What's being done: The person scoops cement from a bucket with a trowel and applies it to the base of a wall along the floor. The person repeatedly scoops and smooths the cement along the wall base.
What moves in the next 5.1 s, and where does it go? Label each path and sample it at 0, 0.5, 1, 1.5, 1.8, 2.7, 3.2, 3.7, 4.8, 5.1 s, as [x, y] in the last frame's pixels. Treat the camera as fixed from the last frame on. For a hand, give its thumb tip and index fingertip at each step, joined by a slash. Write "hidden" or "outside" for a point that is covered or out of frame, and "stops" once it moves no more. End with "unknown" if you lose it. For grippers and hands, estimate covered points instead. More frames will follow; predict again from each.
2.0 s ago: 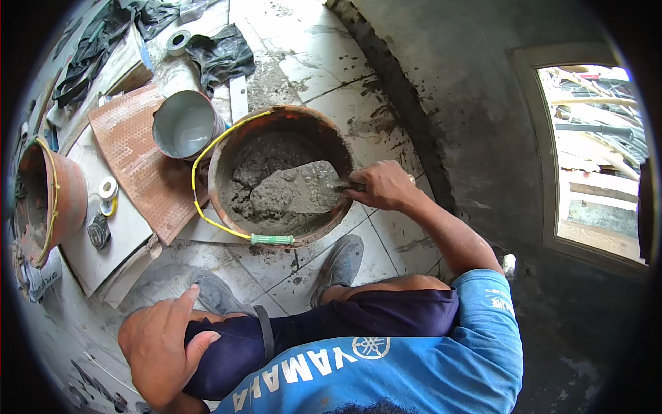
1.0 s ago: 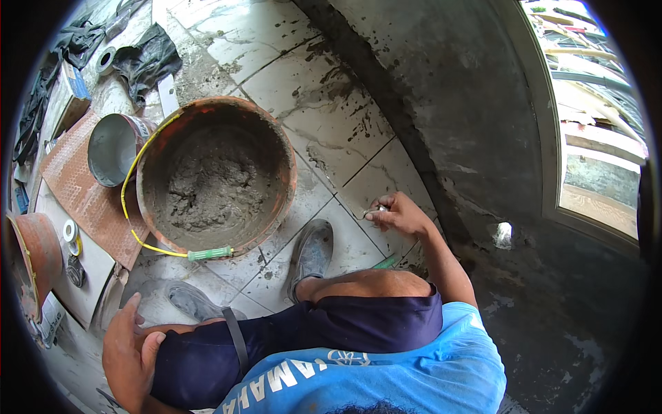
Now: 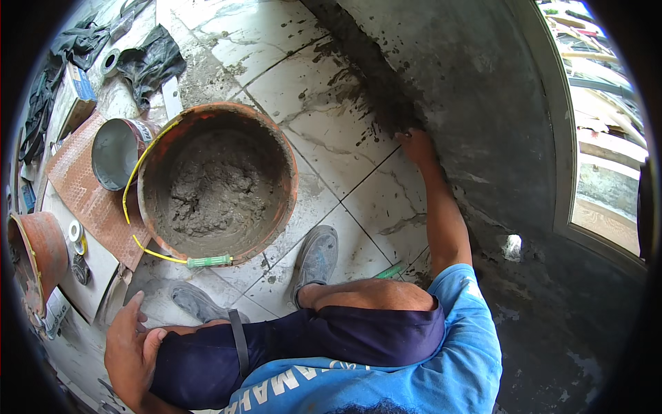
metal trowel with wooden handle: [395, 116] [406, 132] [363, 109] [378, 97] [391, 99] [388, 103] [364, 91] [265, 142] [261, 194] [260, 204]
left hand: [164, 336]/[135, 296] [166, 339]/[137, 299] [164, 340]/[135, 302] [161, 344]/[134, 306] [163, 344]/[134, 306] [164, 348]/[133, 310] [164, 346]/[134, 309] [187, 367]/[156, 324] [223, 409]/[232, 387] [224, 411]/[230, 381]
right hand: [395, 134]/[407, 129] [408, 155]/[420, 156] [375, 126]/[383, 134] [382, 119]/[393, 118] [395, 119]/[405, 119] [393, 124]/[403, 124] [371, 114]/[381, 112] [306, 148]/[313, 150] [292, 213]/[308, 203] [296, 223]/[312, 214]

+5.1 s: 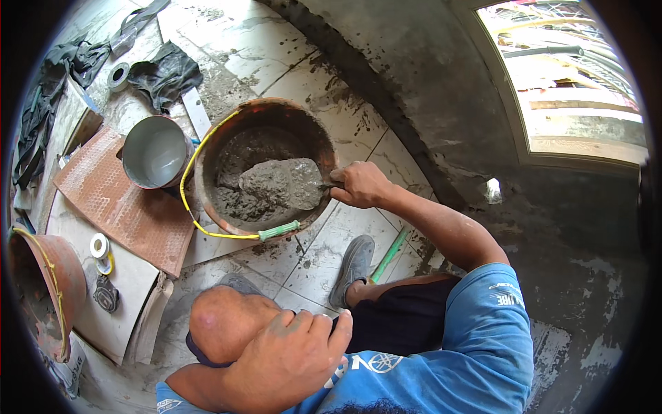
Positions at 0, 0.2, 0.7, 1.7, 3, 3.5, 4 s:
metal trowel with wooden handle: [300, 184] [353, 177] [382, 211] [298, 142] [385, 175] [392, 204] [421, 162]
left hand: [340, 363]/[344, 318] [344, 354]/[342, 307] [331, 326]/[301, 287] [349, 336]/[331, 297] [321, 338]/[294, 296] [328, 306]/[293, 268] [341, 311]/[324, 268]
right hand: [335, 192]/[344, 185] [385, 192]/[391, 190] [403, 217]/[408, 216] [326, 147]/[334, 147] [402, 194]/[410, 193] [408, 208]/[409, 213] [443, 178]/[452, 173]

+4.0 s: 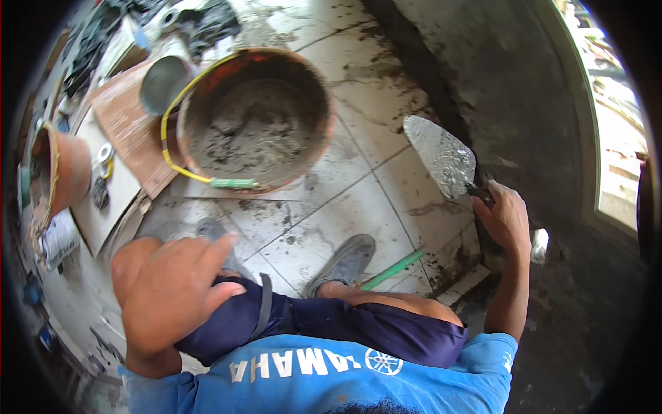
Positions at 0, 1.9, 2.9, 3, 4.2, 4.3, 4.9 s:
metal trowel with wooden handle: [451, 168] [287, 134] [486, 208] [481, 207] [279, 126] [295, 125] [414, 249]
left hand: [233, 295]/[229, 238] [193, 322]/[188, 266] [234, 292]/[216, 238] [234, 292]/[216, 238] [190, 322]/[186, 268] [192, 324]/[188, 267] [201, 286]/[199, 231]
right hand: [474, 199]/[488, 197] [332, 151]/[348, 143] [491, 221]/[496, 229] [487, 224]/[494, 231] [322, 137]/[326, 125] [333, 140]/[339, 128] [427, 277]/[438, 278]

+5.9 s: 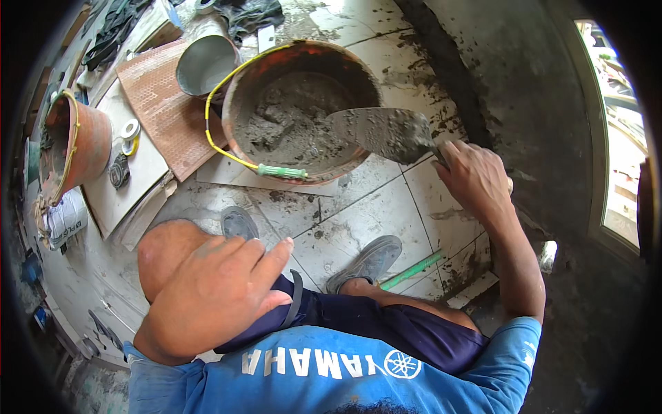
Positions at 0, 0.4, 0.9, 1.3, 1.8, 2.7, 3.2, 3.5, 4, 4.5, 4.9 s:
metal trowel with wooden handle: [401, 137] [329, 129] [325, 131] [335, 137] [325, 134] [330, 126] [331, 122] [360, 129] [458, 228] [503, 228] [473, 228]
left hand: [279, 303]/[282, 244] [235, 319]/[235, 263] [230, 301]/[234, 269] [226, 290]/[243, 254] [246, 314]/[246, 254] [242, 294]/[251, 246] [245, 309]/[247, 251] [233, 307]/[242, 248] [243, 273]/[248, 214] [257, 243]/[255, 194] [264, 249]/[261, 200]
right hand: [438, 162]/[448, 159] [357, 141]/[365, 133] [350, 141]/[358, 138] [370, 145]/[376, 135] [362, 145]/[374, 138] [363, 145]/[379, 141] [371, 146]/[382, 141] [397, 162]/[408, 161] [460, 254]/[467, 259] [501, 240]/[499, 244] [477, 249]/[481, 251]

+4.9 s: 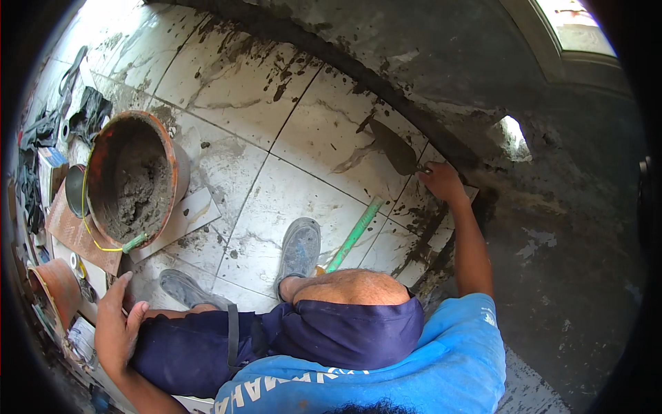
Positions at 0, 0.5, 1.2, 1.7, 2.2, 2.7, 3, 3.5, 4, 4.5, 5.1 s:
metal trowel with wooden handle: [401, 155] [406, 124] [212, 158] [141, 161] [166, 171] [149, 180] [145, 189] [244, 141] [313, 221] [394, 129] [384, 106]
left hand: [143, 310]/[126, 277] [140, 310]/[124, 278] [141, 332]/[117, 294] [149, 369]/[124, 332] [143, 373]/[119, 336] [145, 366]/[119, 328] [143, 361]/[121, 329] [138, 353]/[118, 323] [140, 331]/[115, 294] [144, 321]/[120, 287] [139, 315]/[117, 281]
right hand: [419, 176]/[428, 175] [418, 148]/[427, 145] [264, 170]/[272, 165] [156, 154]/[166, 152] [179, 165]/[188, 149] [166, 171]/[177, 155] [164, 186]/[176, 171] [274, 172]/[295, 165] [344, 242]/[355, 239] [411, 147]/[423, 150] [395, 124]/[407, 121]

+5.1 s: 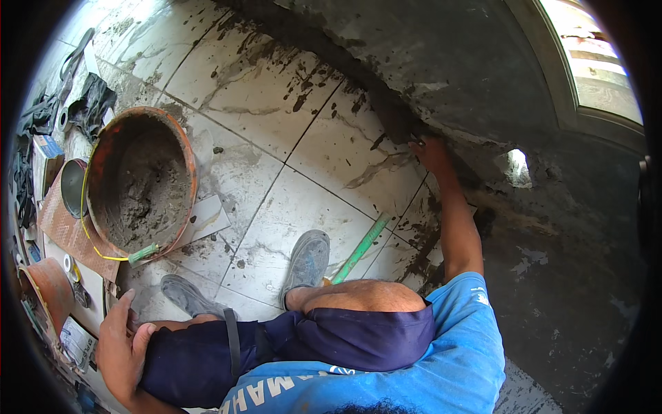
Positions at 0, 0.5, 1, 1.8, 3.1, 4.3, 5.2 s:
metal trowel with wooden handle: [399, 124] [411, 136] [362, 140] [445, 139] [345, 161] [162, 164] [174, 166]
left hand: [153, 330]/[126, 292] [151, 327]/[124, 286] [149, 332]/[121, 293] [139, 331]/[125, 297] [141, 341]/[119, 305] [161, 391]/[137, 354] [152, 387]/[138, 362]
right hand: [409, 143]/[420, 140] [417, 165]/[428, 165] [381, 155]/[392, 157] [458, 162]/[459, 163] [367, 188]/[378, 183] [177, 168]/[194, 154] [192, 172]/[211, 162]

